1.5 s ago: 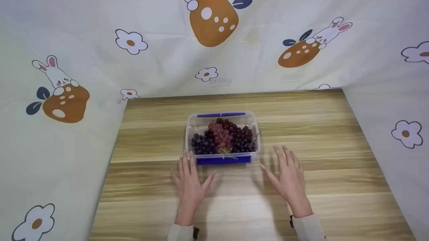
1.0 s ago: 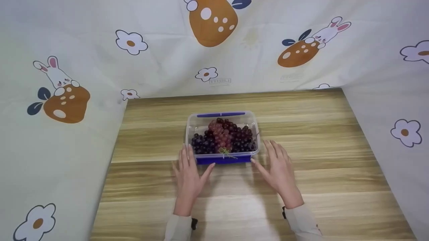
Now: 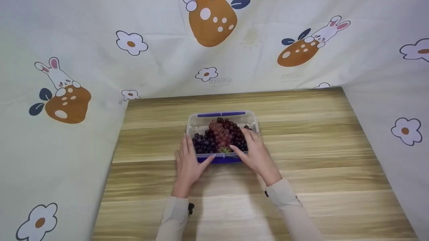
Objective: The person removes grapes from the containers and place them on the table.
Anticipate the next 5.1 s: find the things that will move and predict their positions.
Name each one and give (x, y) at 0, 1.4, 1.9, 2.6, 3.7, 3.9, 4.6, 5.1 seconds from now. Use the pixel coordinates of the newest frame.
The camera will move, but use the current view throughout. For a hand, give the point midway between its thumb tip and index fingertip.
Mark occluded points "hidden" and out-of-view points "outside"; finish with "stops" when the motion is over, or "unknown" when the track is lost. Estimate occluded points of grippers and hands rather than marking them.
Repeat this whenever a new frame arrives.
light red grape bunch: (221, 135) (220, 134) (220, 133) (222, 131) (253, 106) (265, 102) (274, 112) (268, 118)
right hand: (234, 138) (216, 135) (214, 137) (220, 133) (251, 109) (262, 105) (271, 114) (265, 121)

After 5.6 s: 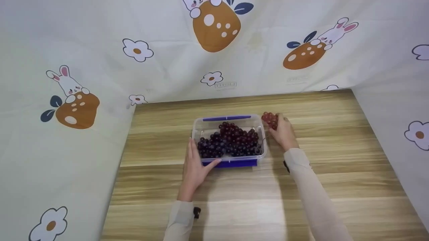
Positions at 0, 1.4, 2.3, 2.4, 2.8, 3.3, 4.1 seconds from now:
light red grape bunch: (273, 122) (278, 125) stops
dark red grape bunch: (239, 135) (239, 135) (239, 135) (239, 135) (239, 135) (230, 135) (228, 134)
right hand: (272, 124) (272, 120) (243, 129) (240, 129) (236, 129) (233, 131) (230, 134)

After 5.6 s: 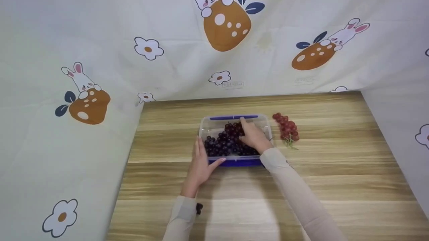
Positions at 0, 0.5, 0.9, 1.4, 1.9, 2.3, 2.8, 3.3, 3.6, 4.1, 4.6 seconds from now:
dark red grape bunch: (238, 131) (237, 128) (239, 125) (245, 120) (258, 116) (271, 115) (285, 115) (301, 114) (309, 115) (316, 117) (319, 120)
right hand: (237, 128) (236, 126) (238, 124) (246, 120) (259, 117) (272, 116) (286, 116) (302, 115) (310, 117) (317, 119) (319, 121)

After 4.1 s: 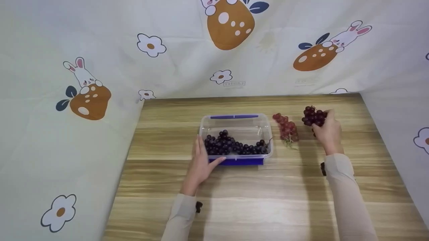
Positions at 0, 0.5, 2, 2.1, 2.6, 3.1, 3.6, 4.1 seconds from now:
dark red grape bunch: (317, 118) (319, 121) (321, 126) (321, 126) (323, 131) stops
right hand: (317, 121) (319, 122) (320, 129) (320, 128) (323, 127) (321, 127) (303, 124) (273, 123)

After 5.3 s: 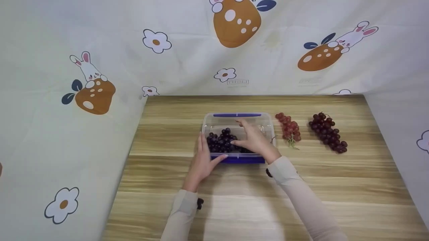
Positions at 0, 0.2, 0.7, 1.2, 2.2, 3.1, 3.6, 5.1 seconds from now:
right hand: (231, 132) (229, 134) (225, 136) (219, 138) (210, 144) (213, 142) (214, 132) (220, 130)

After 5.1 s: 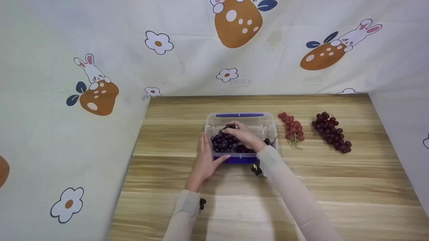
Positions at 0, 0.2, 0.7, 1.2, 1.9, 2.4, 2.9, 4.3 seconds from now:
large dark purple grape bunch: (225, 139) (227, 138) (229, 134) (233, 130) (241, 126) (250, 126) (262, 130) (297, 157)
right hand: (222, 130) (224, 129) (228, 124) (232, 119) (240, 114) (251, 112) (263, 116) (300, 145)

